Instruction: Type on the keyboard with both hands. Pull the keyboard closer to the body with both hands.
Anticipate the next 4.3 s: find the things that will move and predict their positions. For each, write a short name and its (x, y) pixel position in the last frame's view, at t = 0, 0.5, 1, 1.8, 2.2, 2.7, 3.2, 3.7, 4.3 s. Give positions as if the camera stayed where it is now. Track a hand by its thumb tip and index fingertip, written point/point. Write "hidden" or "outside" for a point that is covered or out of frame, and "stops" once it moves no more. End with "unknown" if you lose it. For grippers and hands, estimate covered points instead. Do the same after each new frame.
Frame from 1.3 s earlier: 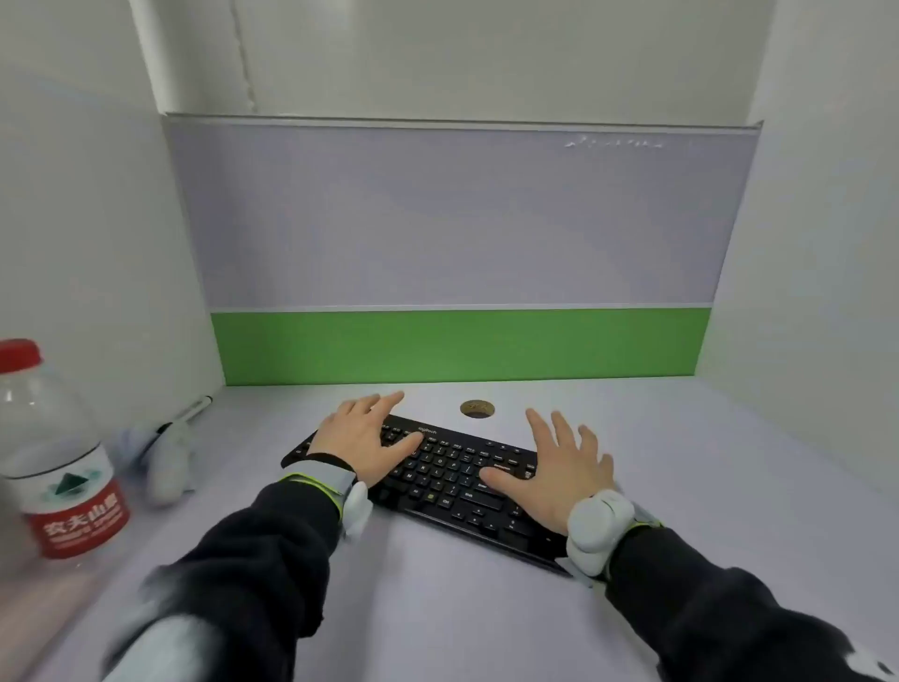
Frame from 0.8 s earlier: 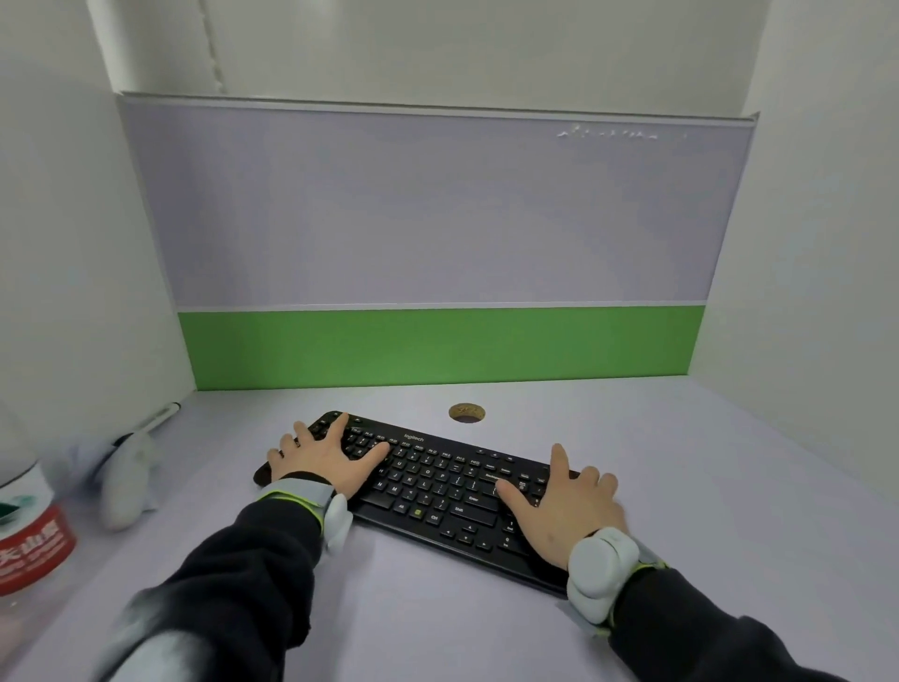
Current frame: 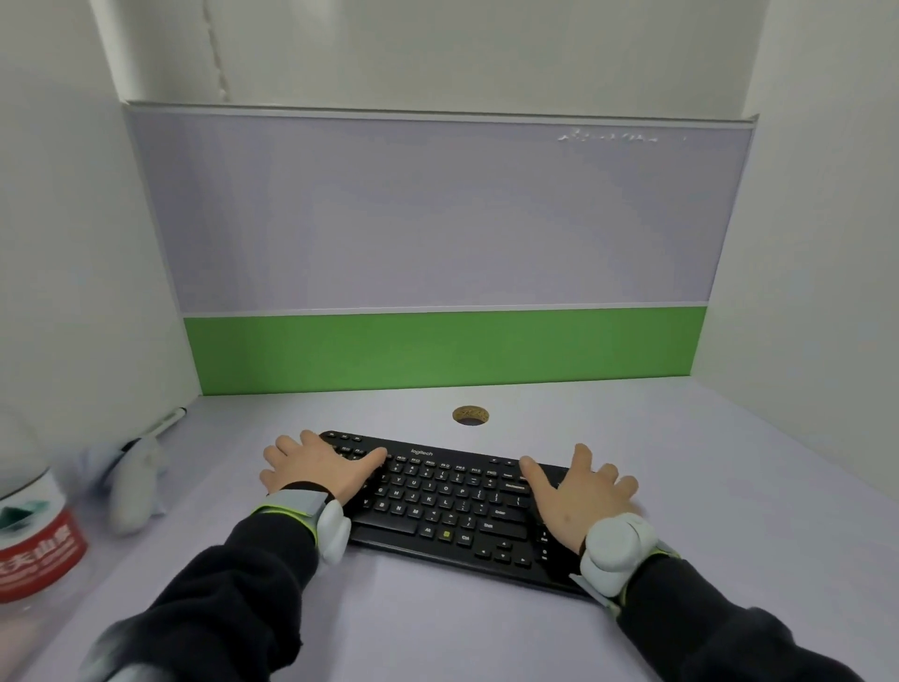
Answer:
black Logitech keyboard: (454, 503) (468, 525) (481, 550) (492, 615) (505, 681) outside outside outside outside
left hand: (382, 448)/(311, 450) (379, 468)/(307, 480) (377, 500)/(296, 514) (366, 565)/(274, 580) (369, 629)/(267, 631) outside outside outside outside
right hand: (529, 455)/(583, 445) (566, 467)/(616, 450) (582, 477)/(635, 452) (604, 513)/(661, 468) (627, 565)/(678, 508) (661, 616)/(702, 542) (670, 649)/(713, 565) outside/(733, 591) outside

